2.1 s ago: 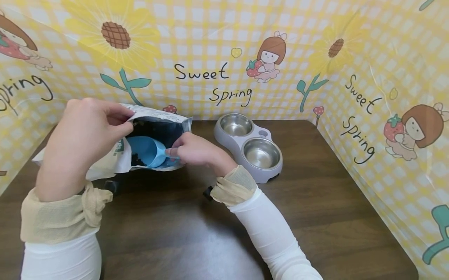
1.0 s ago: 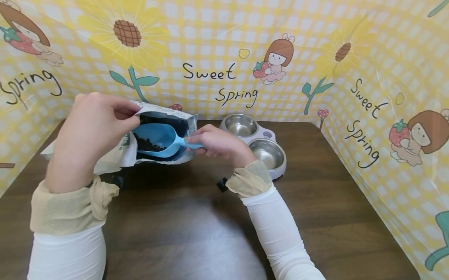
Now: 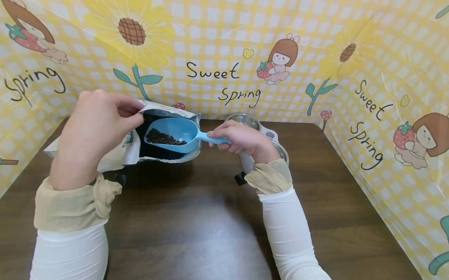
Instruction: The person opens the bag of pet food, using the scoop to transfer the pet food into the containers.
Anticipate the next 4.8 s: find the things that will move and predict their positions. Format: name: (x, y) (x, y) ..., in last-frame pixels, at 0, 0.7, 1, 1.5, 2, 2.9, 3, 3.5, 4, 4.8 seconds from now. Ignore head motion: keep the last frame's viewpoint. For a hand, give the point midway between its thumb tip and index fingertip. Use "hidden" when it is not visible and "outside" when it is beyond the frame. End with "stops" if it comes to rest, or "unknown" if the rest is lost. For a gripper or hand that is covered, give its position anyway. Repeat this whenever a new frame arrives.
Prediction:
blue plastic scoop: (180, 135) (208, 136) (225, 134) (253, 122) (261, 120) (254, 121) (254, 121) (256, 120) (259, 117) (259, 115)
right hand: (203, 141) (233, 141) (251, 139) (272, 132) (270, 129) (260, 130) (259, 129) (259, 127) stops

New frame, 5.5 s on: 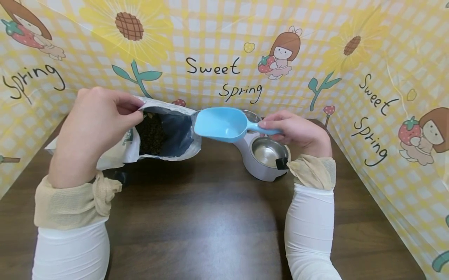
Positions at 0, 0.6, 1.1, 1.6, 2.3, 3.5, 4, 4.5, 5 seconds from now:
blue plastic scoop: (229, 125) (189, 135) (179, 135) (175, 132) (166, 143) (169, 140) stops
right hand: (254, 132) (215, 141) (196, 144) (188, 144) (178, 151) (191, 142) stops

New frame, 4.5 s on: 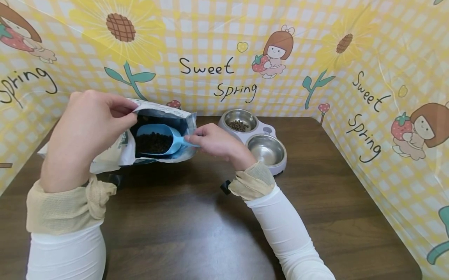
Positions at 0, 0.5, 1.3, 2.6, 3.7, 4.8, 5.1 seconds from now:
blue plastic scoop: (162, 139) (163, 139) (170, 135) (214, 130) (246, 104) (253, 115) (252, 115)
right hand: (183, 144) (184, 142) (195, 138) (244, 131) (266, 117) (266, 123) (264, 123)

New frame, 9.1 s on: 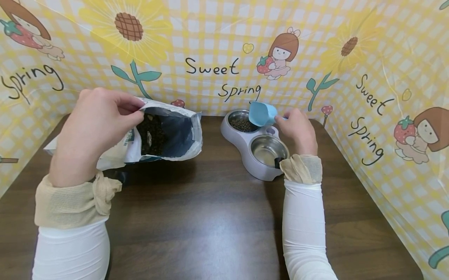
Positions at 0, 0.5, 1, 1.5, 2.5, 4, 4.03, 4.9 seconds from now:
blue plastic scoop: (263, 114) (265, 115) (244, 106) (223, 129) (180, 135) (166, 135) (165, 134) (161, 143)
right hand: (274, 123) (276, 123) (267, 117) (255, 136) (205, 142) (178, 144) (178, 144) (175, 150)

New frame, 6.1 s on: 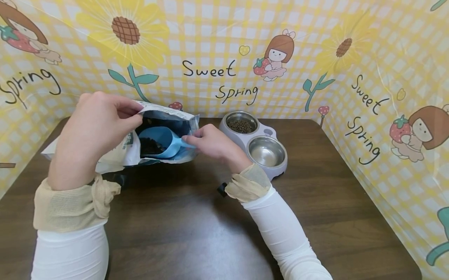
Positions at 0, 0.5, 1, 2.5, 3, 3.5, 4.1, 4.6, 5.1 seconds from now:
blue plastic scoop: (163, 142) (166, 141) (166, 141) (177, 138) (199, 138) (244, 131) (290, 135) (292, 137) (286, 143)
right hand: (182, 145) (184, 145) (185, 144) (203, 137) (226, 135) (269, 133) (308, 141) (312, 144) (304, 145)

